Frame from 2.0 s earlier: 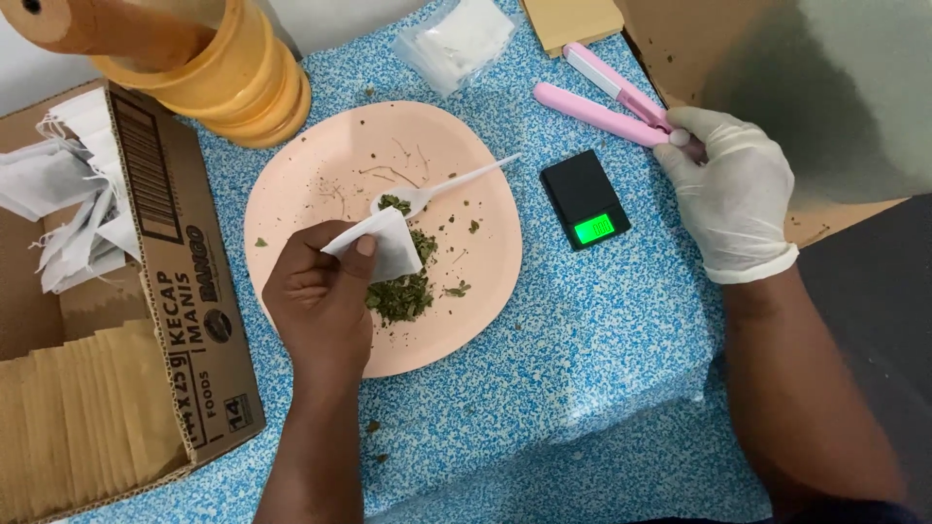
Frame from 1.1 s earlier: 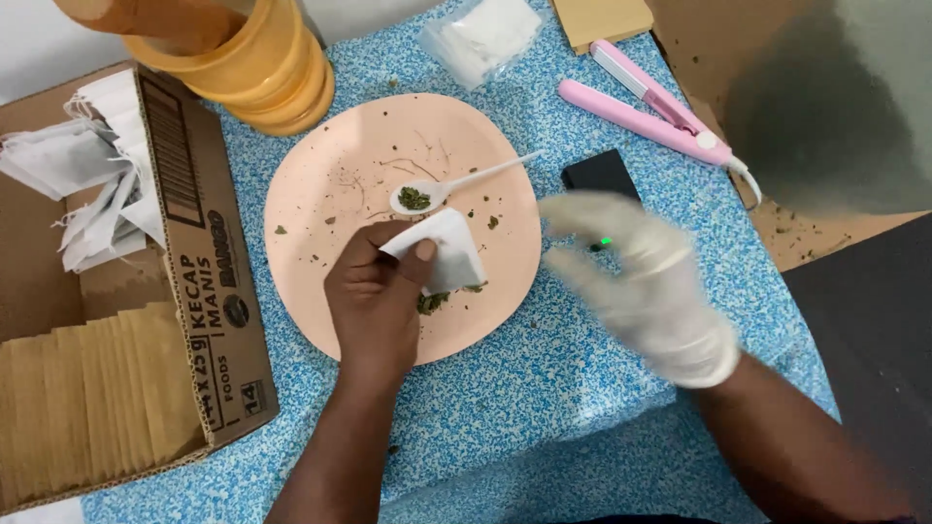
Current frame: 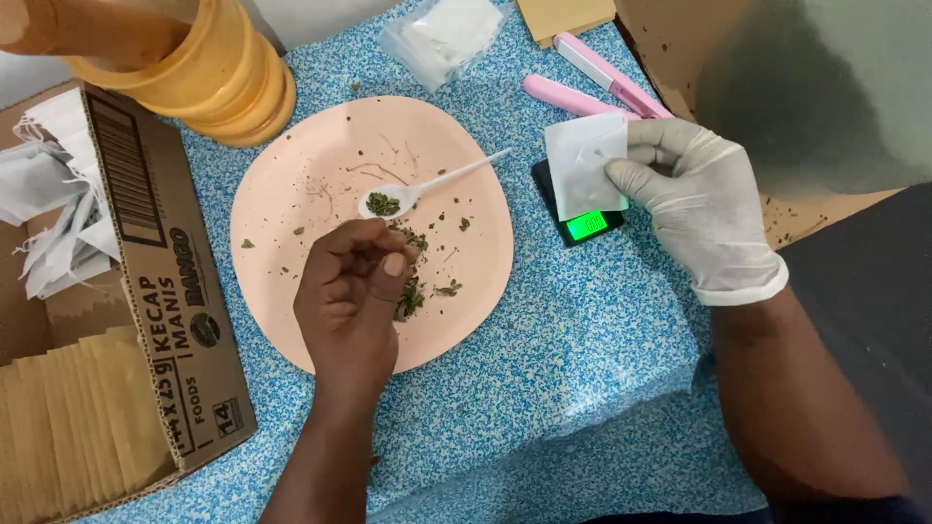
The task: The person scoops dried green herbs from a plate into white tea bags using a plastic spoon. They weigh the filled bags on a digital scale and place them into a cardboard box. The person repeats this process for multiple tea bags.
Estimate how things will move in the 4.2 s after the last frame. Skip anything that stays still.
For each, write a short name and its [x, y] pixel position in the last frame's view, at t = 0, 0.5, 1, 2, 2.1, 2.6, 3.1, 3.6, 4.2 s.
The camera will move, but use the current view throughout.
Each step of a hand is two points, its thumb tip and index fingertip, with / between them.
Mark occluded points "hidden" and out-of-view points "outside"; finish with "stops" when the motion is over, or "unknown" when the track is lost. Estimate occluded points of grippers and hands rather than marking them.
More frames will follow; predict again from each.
white tea bag: [585, 164] [575, 170] [577, 174] [577, 174] [577, 174] [577, 174] [573, 172] [571, 171] [435, 258]
left hand: [397, 259]/[382, 230] [399, 258]/[385, 233] [390, 256]/[380, 233] [390, 256]/[378, 233] [389, 256]/[379, 233] [390, 258]/[380, 233] [389, 257]/[380, 233] [319, 243]/[307, 220] [424, 279]/[422, 242]
right hand: [603, 170]/[605, 132] [594, 171]/[593, 125] [628, 135]/[626, 111] [639, 131]/[639, 105] [640, 133]/[639, 108] [628, 149]/[622, 119] [598, 170]/[601, 138] [610, 167]/[609, 123] [485, 266]/[495, 207]

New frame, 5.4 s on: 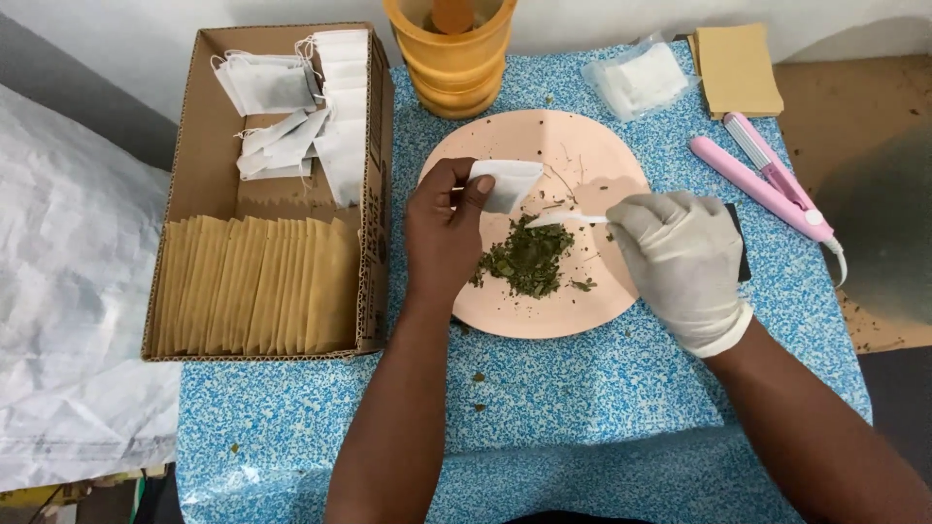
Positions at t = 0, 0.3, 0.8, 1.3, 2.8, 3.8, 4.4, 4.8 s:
white tea bag: [505, 185] [515, 190] [529, 198] [543, 197] [557, 186] [553, 180] stops
white plastic spoon: [590, 218] [650, 170] [612, 171] [591, 184] [608, 184] [609, 176] [610, 183] [606, 185]
left hand: [478, 176]/[486, 170] [489, 183]/[498, 177] [503, 191]/[513, 184] [511, 188]/[521, 160] [524, 206]/[515, 178] [521, 202]/[513, 167] stops
right hand: [614, 224]/[611, 219] [669, 175]/[669, 172] [654, 149]/[643, 177] [683, 196]/[643, 207] [634, 180]/[630, 176] [638, 179]/[632, 170] [628, 191]/[618, 178] [622, 193]/[616, 178]

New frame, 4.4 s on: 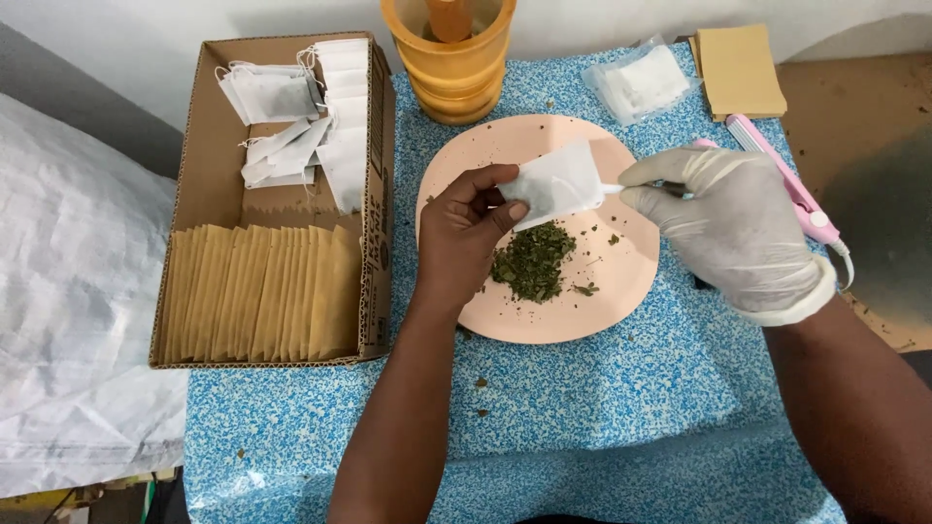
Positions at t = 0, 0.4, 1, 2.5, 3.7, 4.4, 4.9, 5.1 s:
white tea bag: [555, 185] [553, 184] [547, 182] [514, 163] [525, 174] [528, 176] [516, 165] [528, 168]
white plastic spoon: [609, 188] [605, 190] [604, 186] [590, 228] [600, 230] stops
left hand: [523, 209]/[515, 174] [524, 211]/[512, 172] [520, 206]/[511, 171] [484, 188]/[470, 155] [498, 199]/[483, 157] [502, 199]/[486, 157] [492, 193]/[470, 151] [507, 199]/[482, 152]
right hand: [626, 196]/[617, 182] [621, 197]/[615, 183] [625, 192]/[618, 178] [614, 234]/[606, 223] [584, 195]/[583, 159] [593, 182]/[594, 153] [588, 214]/[582, 188] [587, 200]/[588, 171]

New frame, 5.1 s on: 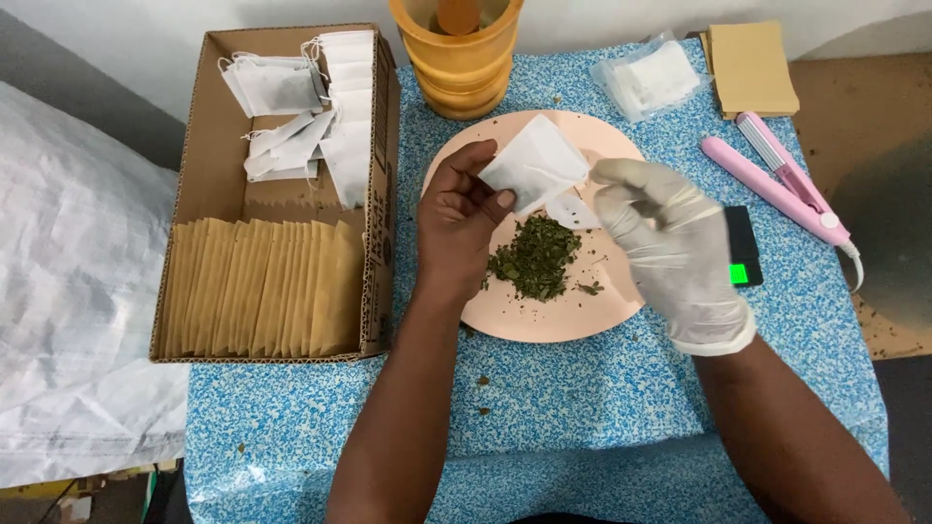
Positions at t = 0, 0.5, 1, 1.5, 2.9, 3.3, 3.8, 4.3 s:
white tea bag: [534, 164] [585, 188] [753, 219] [619, 256] [592, 230] stops
left hand: [513, 196]/[488, 147] [565, 227]/[550, 171] [602, 238]/[597, 210] [607, 267]/[601, 239] [587, 241]/[574, 219] stops
right hand: [595, 198]/[597, 168] [605, 182]/[615, 176] [786, 235]/[817, 213] [722, 251]/[719, 218] [757, 238]/[756, 233] [756, 245]/[747, 238] [783, 266]/[767, 222] [775, 270]/[762, 224]

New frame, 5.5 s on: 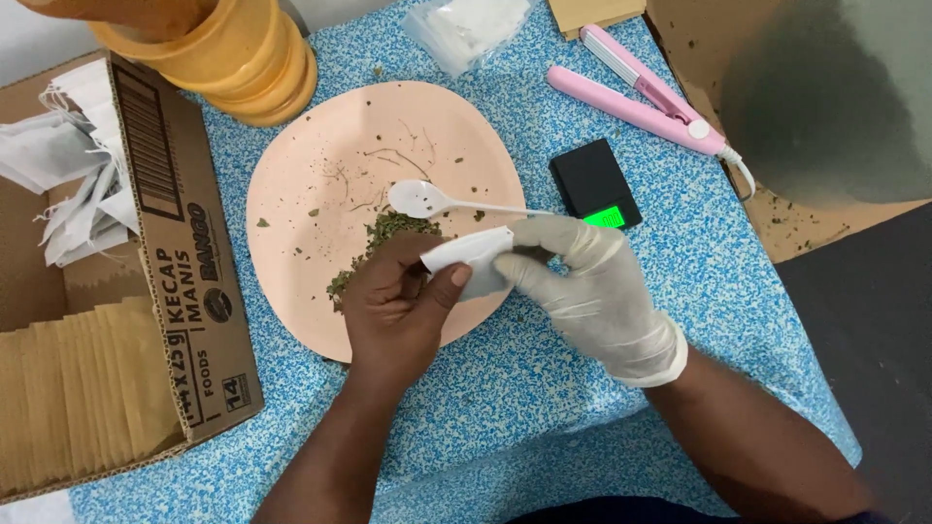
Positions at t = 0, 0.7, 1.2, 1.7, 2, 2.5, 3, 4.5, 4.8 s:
white tea bag: [473, 261] [606, 143] [589, 159] [591, 167] stops
left hand: [461, 272]/[447, 245] [443, 256]/[439, 236] stops
right hand: [499, 264]/[490, 234] [631, 142]/[633, 103] [613, 154]/[612, 112] [637, 135]/[637, 105] [661, 109]/[657, 87] [664, 107]/[663, 87] [664, 107]/[661, 85] [648, 118]/[647, 91] [613, 152]/[617, 126]

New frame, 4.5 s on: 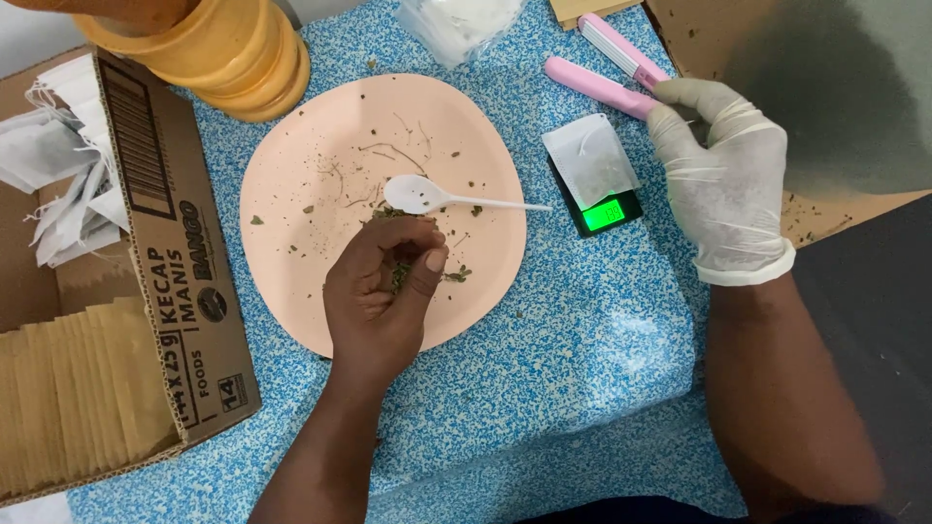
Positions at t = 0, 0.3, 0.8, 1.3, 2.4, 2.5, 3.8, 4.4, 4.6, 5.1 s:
white tea bag: [590, 160] [590, 160] [588, 159] [592, 152] [359, 208] [314, 196] [313, 206] [323, 223] [318, 194] [331, 178]
white plastic spoon: [466, 199] [466, 199] [466, 199] [466, 199] [466, 199] [466, 199] [419, 153] [389, 183] [395, 161] [410, 149]
left hand: [438, 253]/[433, 232] [439, 252]/[433, 235] [437, 253]/[434, 234] [436, 254]/[432, 233] [345, 219]/[348, 202] [297, 207]/[302, 194] [291, 215]/[298, 202] [301, 218]/[310, 189] [303, 210]/[268, 153] [322, 217]/[277, 167]
right hand: [648, 108]/[648, 81] [613, 144]/[617, 117] [613, 146]/[615, 120] [622, 147]/[614, 104] [471, 223]/[470, 184] [471, 230]/[464, 199] [437, 149]/[427, 153] [407, 161]/[386, 177] [407, 152]/[391, 155] [415, 144]/[403, 142]

